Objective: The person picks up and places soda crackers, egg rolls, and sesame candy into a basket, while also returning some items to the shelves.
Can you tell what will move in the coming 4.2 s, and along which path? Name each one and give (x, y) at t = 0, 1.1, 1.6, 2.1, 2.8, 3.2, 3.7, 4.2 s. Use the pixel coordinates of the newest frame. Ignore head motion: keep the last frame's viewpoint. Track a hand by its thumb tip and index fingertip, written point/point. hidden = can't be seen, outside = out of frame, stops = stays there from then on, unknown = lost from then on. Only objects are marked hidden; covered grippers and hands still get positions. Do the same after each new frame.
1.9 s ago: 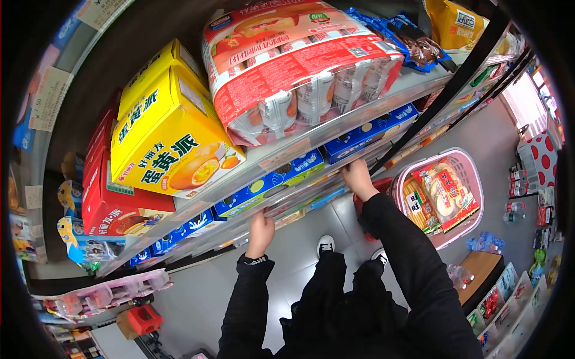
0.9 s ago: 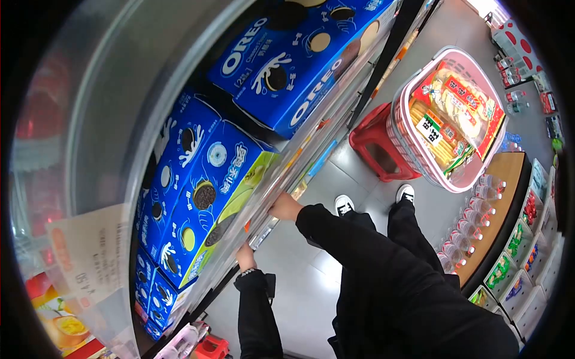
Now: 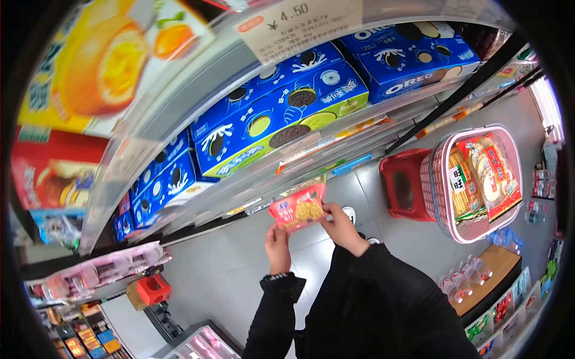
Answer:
pink sesame cracker pack: (298, 207) (230, 187) (234, 181) stops
red rice cracker bag: (491, 175) (491, 175) (491, 175) (491, 175) (491, 175) (495, 179) (490, 177) (502, 196)
left hand: (281, 227)/(281, 222) (202, 197)/(203, 191) (204, 227)/(198, 219) (290, 292)/(291, 284) (345, 281)/(348, 270) (470, 241)/(467, 230) (493, 193)/(486, 186) (501, 231)/(493, 209)
right hand: (320, 218)/(322, 208) (248, 188)/(243, 168) (267, 225)/(266, 202) (309, 303)/(305, 289) (438, 312)/(438, 297) (521, 219)/(526, 207) (519, 193)/(514, 188) (524, 235)/(522, 224)

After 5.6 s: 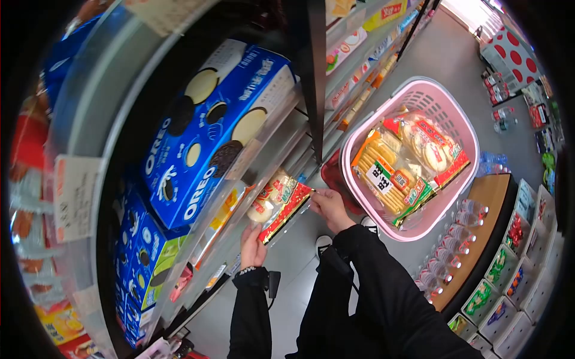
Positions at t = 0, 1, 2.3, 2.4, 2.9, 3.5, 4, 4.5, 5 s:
red rice cracker bag: (279, 205) (279, 163) (284, 177) (284, 177) (284, 177) (284, 177) hidden hidden hidden
red rice cracker bag: (429, 146) (429, 146) (421, 135) (428, 134) (434, 165) (314, 276) (298, 246) (291, 205) (282, 197)
left hand: (260, 228)/(257, 218) (262, 191)/(255, 186) (405, 263)/(405, 250) (407, 259)/(407, 246) (430, 260)/(445, 220) (302, 326)/(301, 310) (274, 275)/(277, 262) (261, 216)/(264, 208) (266, 220)/(264, 212)
right hand: (313, 191)/(315, 188) (297, 220)/(293, 204) (456, 169)/(452, 173) (468, 166)/(462, 165) (503, 236)/(500, 236) (395, 288)/(377, 286) (353, 252)/(345, 239) (318, 204)/(316, 200) (306, 190)/(303, 186)

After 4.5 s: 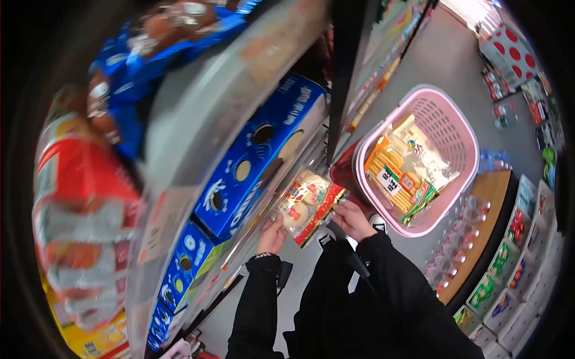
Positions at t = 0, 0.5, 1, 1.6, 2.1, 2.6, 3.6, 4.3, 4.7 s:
red rice cracker bag: (308, 206) (302, 197) (296, 176) (296, 171) (296, 165) stops
orange and green rice cracker bag: (398, 180) (398, 180) (398, 180) (398, 180) (398, 180) (399, 180) (332, 266) (272, 228) (265, 223)
left hand: (282, 218)/(284, 210) (286, 222)/(284, 215) (272, 204)/(265, 197) (279, 207)/(266, 201) (346, 250)/(348, 241) (392, 268)/(391, 256) (339, 297)/(341, 281) (254, 234)/(251, 229) (249, 228)/(242, 224)
right hand: (335, 206)/(333, 202) (323, 193)/(320, 189) (306, 167)/(307, 162) (314, 204)/(310, 193) (427, 208)/(433, 189) (427, 194)/(431, 189) (380, 286)/(378, 281) (287, 221)/(287, 216) (277, 213)/(273, 205)

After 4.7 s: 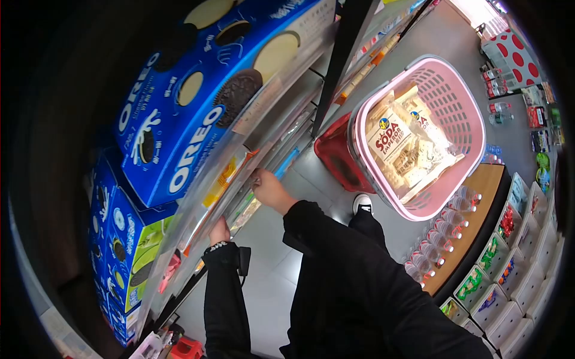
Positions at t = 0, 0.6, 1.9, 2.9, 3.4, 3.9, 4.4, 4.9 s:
orange and green rice cracker bag: (239, 197) (242, 177) (242, 171) (246, 177) stops
Soda Emperor cracker bag: (398, 146) (398, 146) (398, 146) (398, 145) (411, 149) (453, 150) (339, 255) (231, 263)
left hand: (220, 203)/(211, 198) (228, 193)/(220, 187) (221, 177)/(212, 173) (425, 191)/(426, 177) (423, 203)/(423, 192) (433, 219)/(423, 197) (346, 307)/(330, 289) (227, 295)/(226, 280)
right hand: (253, 184)/(249, 175) (296, 227)/(287, 219) (318, 228)/(312, 223) (448, 164)/(453, 157) (450, 151)/(451, 154) (518, 178)/(518, 175) (413, 268)/(413, 264) (263, 270)/(268, 268)

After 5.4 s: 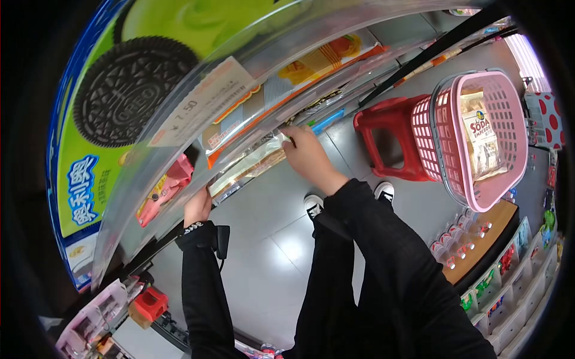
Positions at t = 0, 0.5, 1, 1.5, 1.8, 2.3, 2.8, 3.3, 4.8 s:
Soda Emperor cracker bag: (247, 166) (245, 160) (243, 150) stops
Soda Emperor cracker bag: (481, 135) (481, 135) (481, 135) (481, 135) (472, 136) (491, 132) (519, 148) (378, 222) (192, 205)
left hand: (205, 173)/(206, 168) (208, 159)/(205, 154) (246, 205)/(229, 193) (485, 192)/(490, 175) (494, 181)/(495, 163) (495, 180)/(494, 162) (521, 194)/(503, 152) (378, 289)/(345, 259) (170, 203)/(167, 197)
right hand: (285, 142)/(284, 129) (278, 148)/(279, 124) (361, 221)/(354, 197) (501, 145)/(500, 134) (499, 164)/(502, 161) (510, 151)/(510, 155) (550, 190)/(550, 192) (455, 259)/(463, 252) (204, 196)/(198, 182)

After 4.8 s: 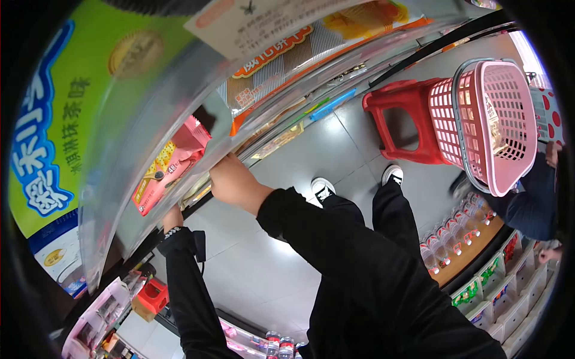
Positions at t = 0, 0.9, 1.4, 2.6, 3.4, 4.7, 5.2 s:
Soda Emperor cracker bag: (493, 126) (493, 126) (495, 116) (507, 118) (499, 210) (176, 235) (177, 236)
left hand: (172, 188)/(169, 182) (491, 192)/(496, 173) (513, 148)/(507, 131) (511, 142)/(505, 144) (491, 294)/(471, 249) (168, 261)/(172, 249) (173, 278)/(179, 262)
right hand: (214, 177)/(207, 162) (500, 174)/(496, 161) (506, 138)/(505, 127) (527, 135)/(523, 134) (530, 256)/(537, 245) (177, 251)/(186, 242) (197, 256)/(193, 244)

